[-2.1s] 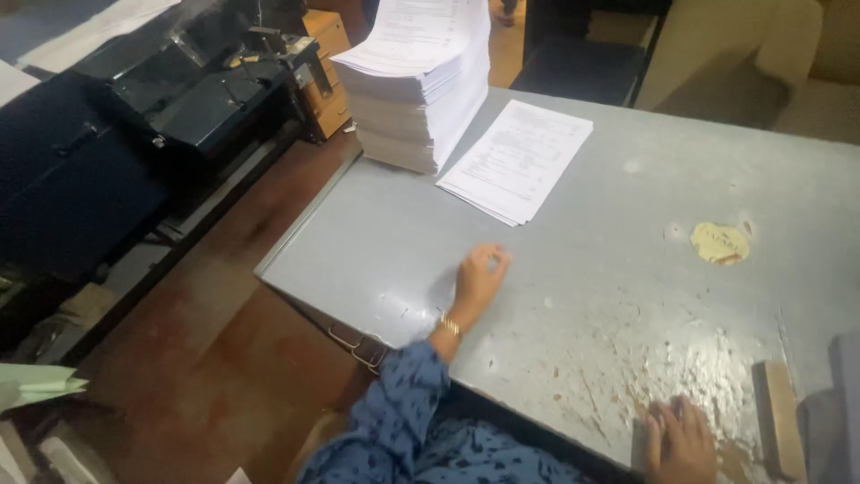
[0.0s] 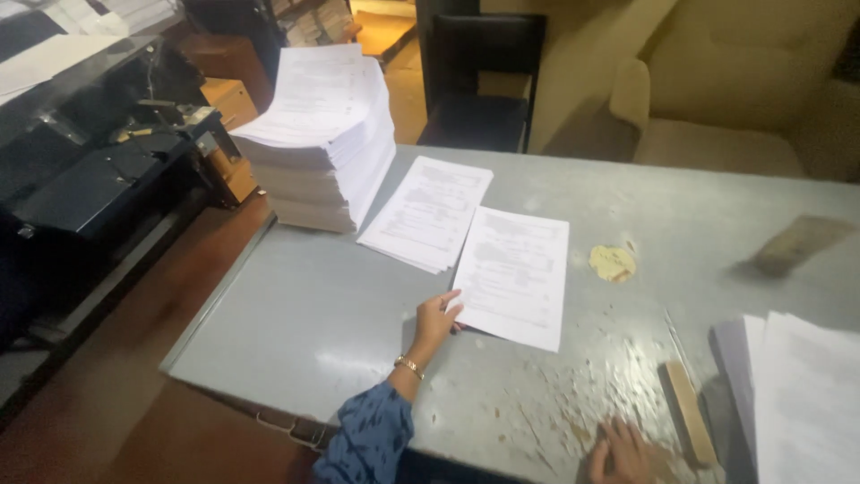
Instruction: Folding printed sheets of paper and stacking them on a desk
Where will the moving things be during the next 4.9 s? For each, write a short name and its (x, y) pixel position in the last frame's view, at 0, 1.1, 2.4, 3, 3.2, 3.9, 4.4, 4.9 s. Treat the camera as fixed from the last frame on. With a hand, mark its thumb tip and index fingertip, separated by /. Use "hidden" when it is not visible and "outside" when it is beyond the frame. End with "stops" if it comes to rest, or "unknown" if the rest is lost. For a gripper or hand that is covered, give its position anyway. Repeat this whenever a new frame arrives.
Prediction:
folded printed sheet: (512, 276) (518, 402) (489, 379) (496, 386) (498, 390) (501, 391) (506, 396) (507, 396)
left hand: (462, 306)/(461, 290) outside/(501, 456) (413, 408)/(418, 408) (431, 459)/(424, 458) (435, 460)/(436, 462) (439, 462)/(435, 440) (439, 458)/(435, 439) (444, 457)/(443, 445)
right hand: (606, 444)/(603, 423) outside outside outside/(507, 457) outside/(505, 456) outside/(500, 459) outside/(495, 460) outside/(490, 459)

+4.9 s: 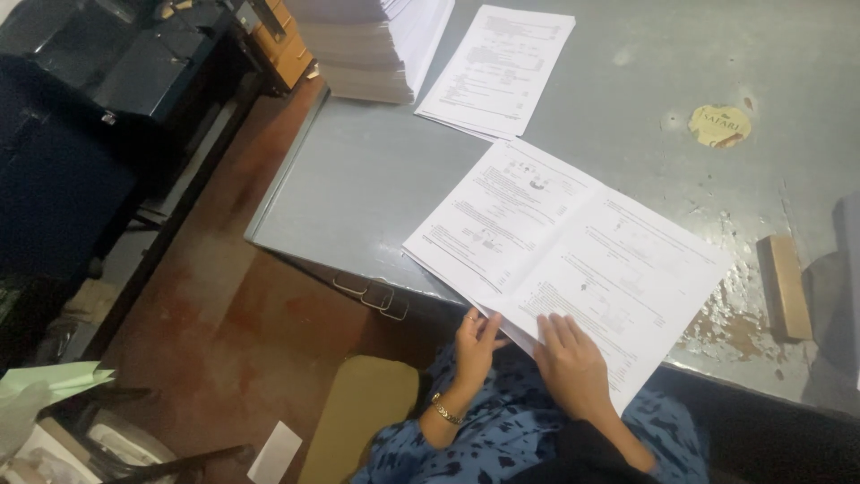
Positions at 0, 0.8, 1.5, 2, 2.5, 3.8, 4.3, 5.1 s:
folded printed sheet: (564, 266) (620, 259) (724, 271) (740, 282) (741, 280) (741, 280) (741, 280) (653, 282)
folded printed sheet: hidden (503, 292) (530, 277) (545, 278) (545, 271) (531, 256) (385, 222) (326, 205)
left hand: (498, 317)/(497, 307) (462, 273)/(450, 261) (436, 250)/(427, 249) (449, 254)/(438, 251) (449, 257)/(441, 252) (438, 251)/(433, 243) (328, 246)/(321, 240) (288, 251)/(276, 241)
right hand: (538, 345)/(543, 319) (748, 274)/(748, 254) unknown

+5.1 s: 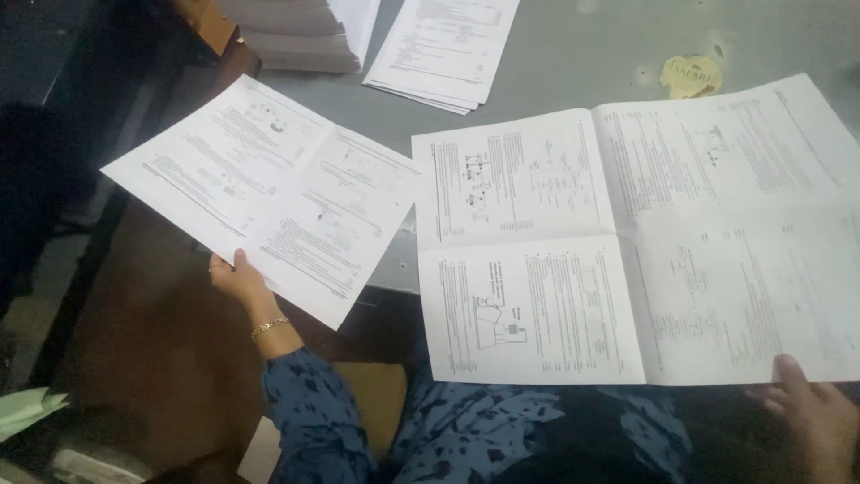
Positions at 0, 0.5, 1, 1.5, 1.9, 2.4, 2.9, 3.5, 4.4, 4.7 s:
folded printed sheet: (625, 239) (626, 248) (628, 261) (578, 250) (576, 274) (593, 266) (572, 278) (565, 298) (556, 282) (562, 283)
folded printed sheet: (275, 195) (303, 201) (310, 201) stops
left hand: (240, 252)/(223, 242) (266, 253)/(222, 239) (313, 244)/(320, 260) (441, 304)/(469, 320) (462, 303)/(470, 333) (501, 307)/(508, 301) (475, 269)/(476, 261) (458, 291)/(466, 293) (459, 280)/(458, 267) (465, 286)/(463, 275)
right hand: (783, 356)/(770, 371) (810, 401)/(818, 375) (773, 426)/(765, 402) (634, 389)/(617, 333) (651, 322)/(666, 291) (678, 381)/(678, 361) (677, 388)/(665, 353) (703, 361)/(695, 338) (579, 352)/(590, 322) (594, 352)/(601, 324)

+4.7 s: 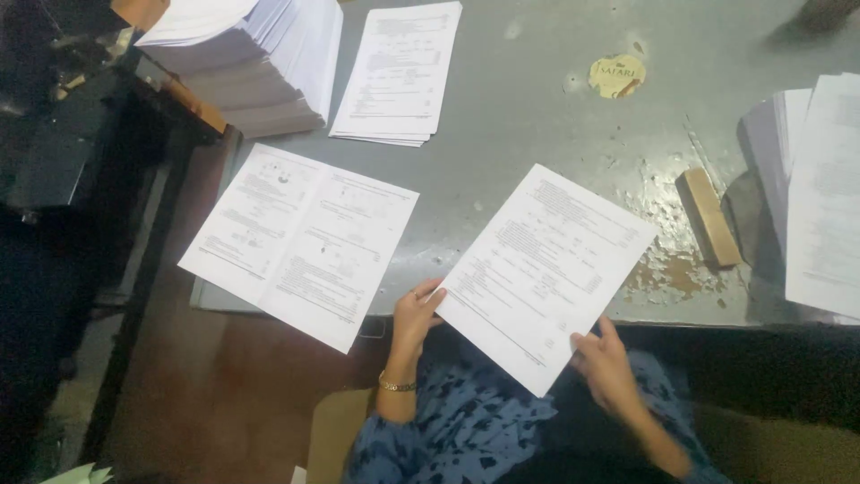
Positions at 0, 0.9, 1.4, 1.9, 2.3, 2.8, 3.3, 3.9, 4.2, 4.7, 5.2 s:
folded printed sheet: (544, 277) (563, 276) (569, 302) (561, 283) outside outside outside outside outside (560, 303) hidden
bundle of folded printed sheets: (826, 199) (826, 199) (826, 199) (826, 199) (826, 199) (826, 199) outside outside outside (567, 305) (573, 266)
left hand: (443, 292)/(443, 282) (541, 372)/(542, 369) (444, 313)/(437, 307) (439, 291)/(437, 286) (480, 275)/(487, 272) (782, 129)/(771, 114) (808, 124)/(816, 78) (859, 108)/outside (838, 101)/(841, 64) (476, 308)/(462, 287) (454, 286)/(449, 275)
right hand: (574, 335)/(581, 308) (589, 355)/(592, 341) (670, 345)/(661, 329) (667, 323)/(657, 311) outside outside outside outside outside (705, 336)/(729, 380) (661, 305)/(666, 305)

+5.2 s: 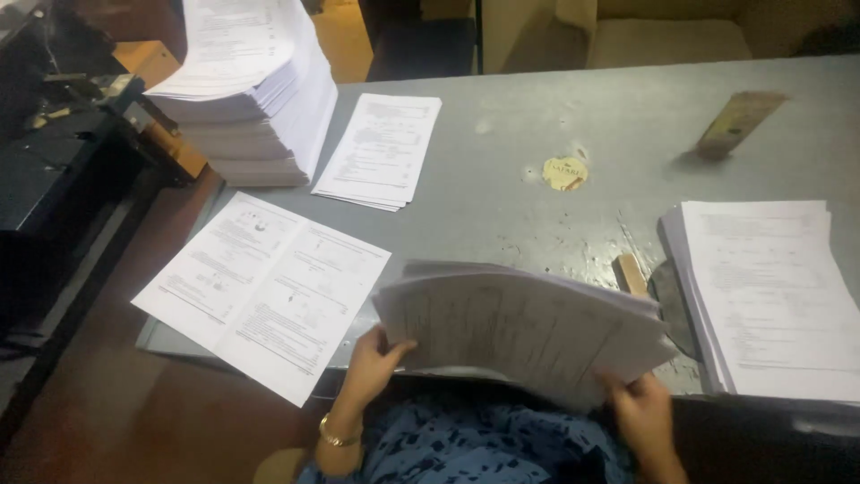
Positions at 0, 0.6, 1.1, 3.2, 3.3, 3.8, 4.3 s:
folded printed sheet: (266, 292) (266, 292) (266, 292) (325, 299) (368, 308) (440, 310) (435, 311)
bundle of folded printed sheets: (521, 329) (510, 326) (499, 340) hidden hidden hidden hidden
left hand: (413, 342)/(409, 332) (425, 334)/(396, 290) (414, 334)/(409, 328) (357, 384)/(375, 369) (388, 403)/(410, 392) (354, 407)/(354, 390) (362, 387)/(370, 381)
right hand: (599, 375)/(604, 375) (575, 359)/(600, 306) (578, 376)/(582, 367) (534, 384)/(532, 366) (517, 386)/(512, 370) (485, 429)/(479, 360) (474, 427)/(470, 380)

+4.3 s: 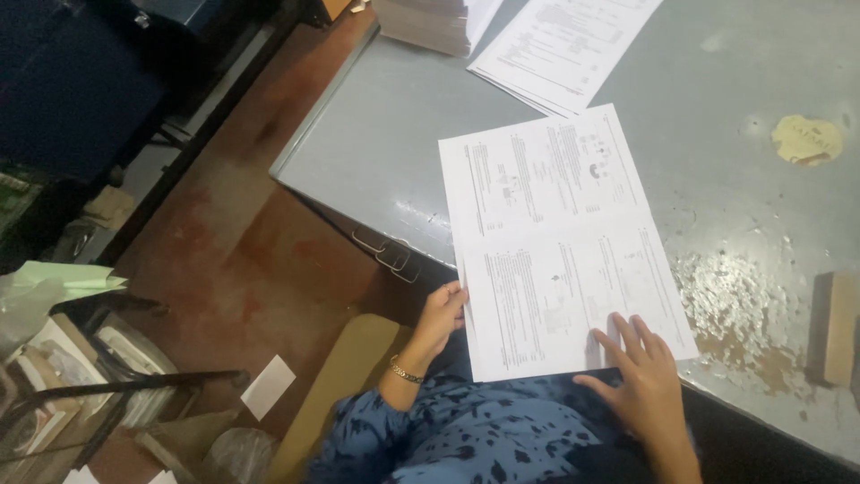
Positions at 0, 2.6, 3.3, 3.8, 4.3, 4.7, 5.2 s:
folded printed sheet: (562, 245) (734, 291) (650, 264) (631, 276) (625, 285) (618, 278) (618, 281)
left hand: (470, 291)/(477, 289) (673, 323)/(693, 276) (522, 283)/(525, 282) (507, 304)/(509, 297) (520, 241)/(524, 232) (517, 239)/(525, 225) (518, 239)/(527, 219)
right hand: (576, 378)/(596, 334) (854, 394)/outside (576, 352)/(559, 329) (563, 358)/(554, 337) (549, 367)/(535, 348) (520, 365)/(502, 344) (504, 364)/(489, 341)

